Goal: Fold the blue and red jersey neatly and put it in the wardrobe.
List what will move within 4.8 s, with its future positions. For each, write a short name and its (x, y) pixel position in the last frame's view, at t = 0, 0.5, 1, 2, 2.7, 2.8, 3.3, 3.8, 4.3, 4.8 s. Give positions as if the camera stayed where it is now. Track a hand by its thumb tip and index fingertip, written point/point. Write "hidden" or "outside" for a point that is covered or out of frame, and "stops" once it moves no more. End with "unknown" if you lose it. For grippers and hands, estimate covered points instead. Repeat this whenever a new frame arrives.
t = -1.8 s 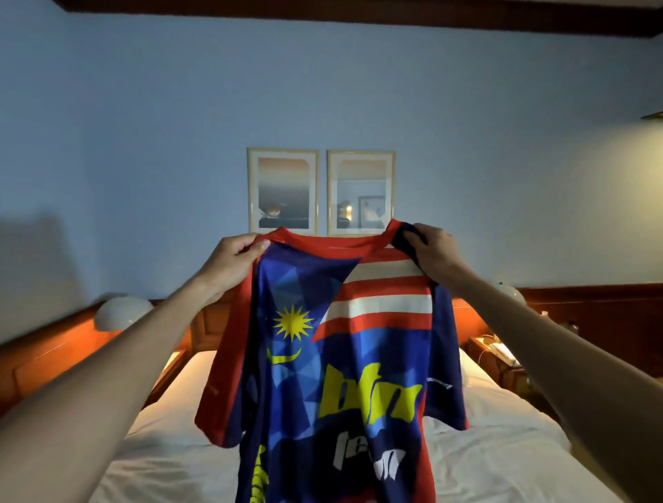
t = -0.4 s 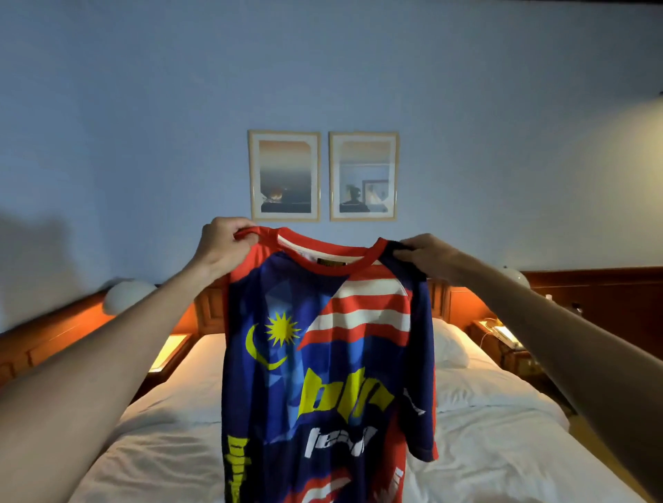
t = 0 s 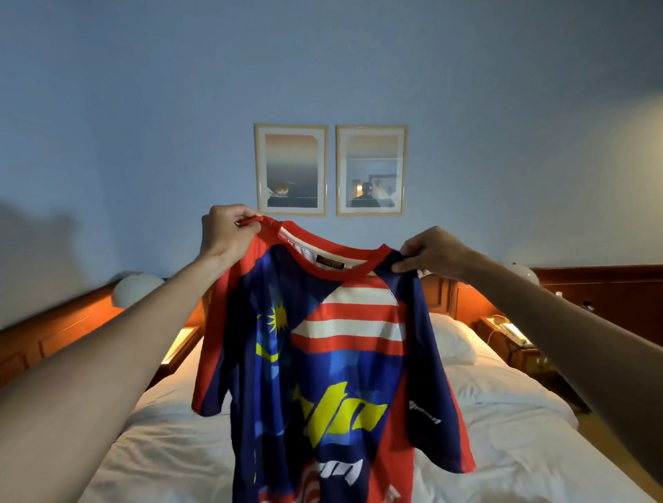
blue and red jersey: (323, 379) (312, 379) (325, 372) (349, 395) (254, 428) (231, 426) (182, 410) outside outside outside
left hand: (257, 225)/(259, 216) (266, 225)/(262, 233) (262, 234)/(259, 229) (275, 260)/(273, 255) (172, 338)/(176, 333) (146, 333)/(149, 330) (176, 361)/(179, 359) outside outside outside
right hand: (394, 267)/(398, 266) (402, 256)/(398, 259) (408, 228)/(414, 243) (430, 249)/(424, 250) (322, 304)/(317, 302) (299, 302)/(293, 299) (250, 298)/(250, 301) (402, 486)/(394, 467) outside outside

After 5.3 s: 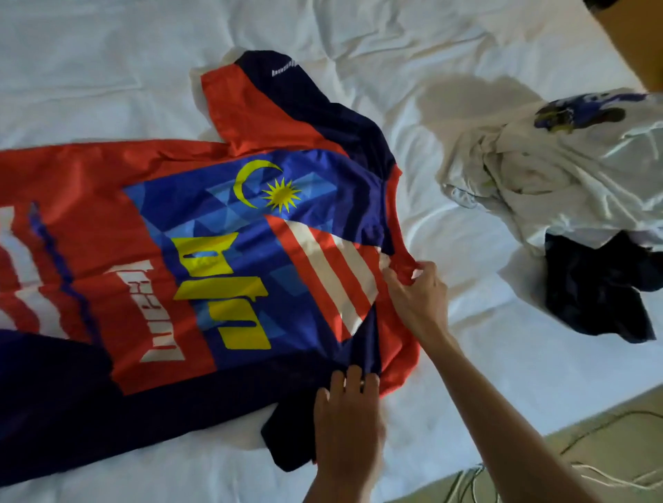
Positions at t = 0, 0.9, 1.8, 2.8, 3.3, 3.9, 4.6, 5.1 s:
blue and red jersey: (202, 280) (221, 281) (181, 290) (229, 285) (213, 281) (206, 271) (208, 267) (218, 276)
left hand: (377, 449)/(376, 405) (73, 467)/(56, 401) outside outside (135, 171)/(137, 154) (238, 197)/(224, 160) (241, 195)/(227, 165) (318, 261)/(304, 230)
right hand: (389, 268)/(410, 269) (181, 429)/(168, 378) (174, 447)/(138, 426) (124, 167)/(144, 145) (231, 97)/(242, 69) (301, 44)/(317, 22) (371, 142)/(391, 153) (399, 183)/(412, 194)

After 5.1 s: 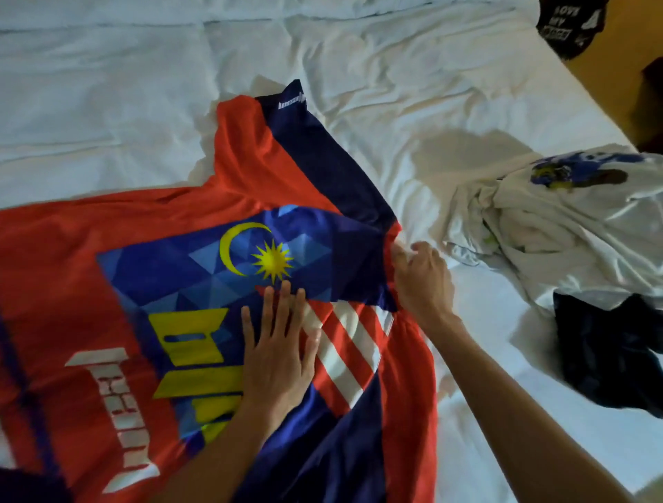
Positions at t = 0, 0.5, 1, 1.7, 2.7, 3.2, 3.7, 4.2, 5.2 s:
blue and red jersey: (197, 347) (198, 360) (188, 359) (190, 375) (169, 378) (179, 362) (179, 362) (179, 362) (179, 345)
left hand: (311, 329)/(295, 293) (325, 360)/(302, 319) (348, 423)/(335, 374) (348, 438)/(336, 385) (342, 454)/(335, 402) (206, 487)/(181, 440) outside outside (242, 447)/(232, 458)
right hand: (397, 243)/(410, 251) (434, 315)/(437, 327) (444, 385)/(449, 397) outside outside (282, 495)/(290, 428) outside/(178, 462) outside (365, 371)/(349, 356)

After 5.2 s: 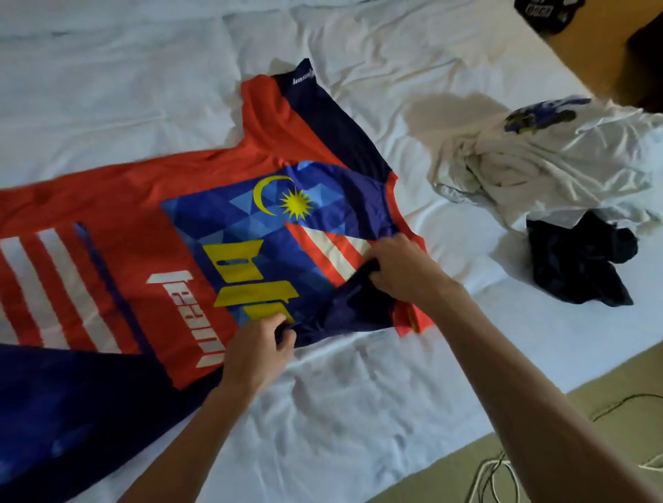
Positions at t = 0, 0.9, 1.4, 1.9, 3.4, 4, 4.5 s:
blue and red jersey: (228, 270) (224, 259) (224, 249) (220, 251) (217, 256) (214, 256) (220, 259)
left hand: (286, 330)/(278, 340) (186, 384)/(187, 359) outside/(6, 388) outside (266, 287)/(263, 293) (274, 275)/(264, 285) (151, 311)/(158, 311)
right hand: (375, 269)/(362, 263) (259, 346)/(244, 312) (162, 364)/(164, 346) (162, 314)/(157, 311) (341, 245)/(329, 215) (374, 266)/(373, 244) (256, 276)/(258, 279)

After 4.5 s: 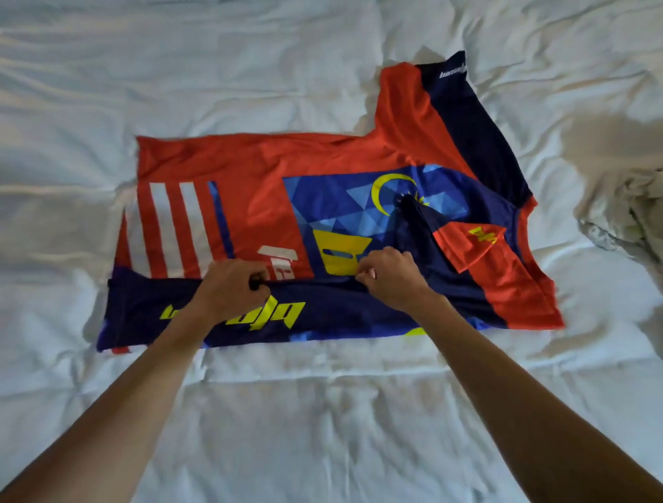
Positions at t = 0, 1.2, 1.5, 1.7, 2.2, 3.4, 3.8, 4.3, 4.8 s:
blue and red jersey: (321, 244) (314, 240) (315, 239) (316, 238) (327, 238) (328, 244) (319, 245) (319, 257) (332, 261)
left hand: (263, 283)/(266, 282) (357, 270)/(355, 256) (405, 230)/(386, 201) (404, 213)/(398, 203) (404, 311)/(423, 285) (329, 155)/(321, 144) (334, 170)/(327, 171) (327, 223)/(331, 220) (199, 196)/(207, 180)
right hand: (359, 274)/(359, 276) (431, 267)/(438, 223) (445, 234)/(456, 233) (480, 223)/(467, 218) (470, 328)/(467, 283) (419, 85)/(413, 75) (457, 160)/(459, 148) (440, 281)/(444, 247) (308, 227)/(304, 213)

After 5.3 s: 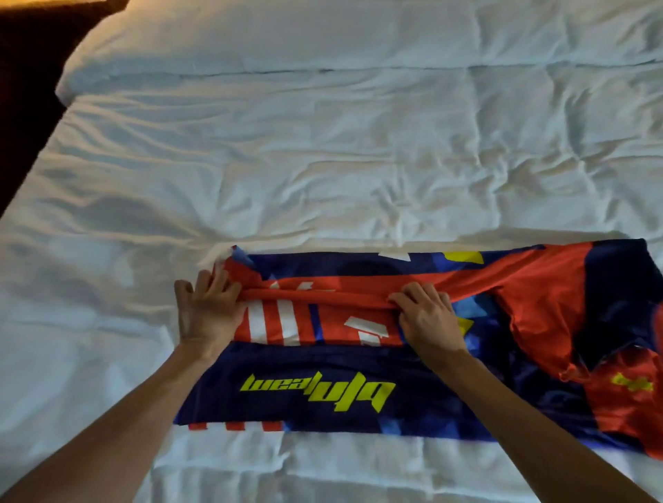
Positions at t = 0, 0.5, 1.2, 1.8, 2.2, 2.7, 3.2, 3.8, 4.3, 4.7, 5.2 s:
blue and red jersey: (425, 342) (419, 340) (412, 339) (429, 343) (409, 338) (428, 347) (423, 346) (478, 341) (493, 356) (478, 353) (477, 350)
left hand: (225, 299)/(227, 300) (315, 319)/(289, 296) (459, 340)/(453, 313) (457, 341)/(450, 314) (456, 346)/(451, 313) (280, 285)/(292, 270) (243, 266)/(236, 269) (378, 271)/(377, 259) (310, 275)/(342, 275) (288, 288)/(300, 298) (474, 251)/(474, 257)
right hand: (407, 312)/(394, 300) (491, 353)/(486, 314) (571, 419)/(564, 379) (558, 294)/(544, 288) (516, 353)/(520, 311) (306, 413)/(307, 386) (233, 392)/(226, 376) (408, 384)/(426, 383) (312, 426)/(344, 416) (317, 412)/(312, 400) (531, 417)/(525, 414)

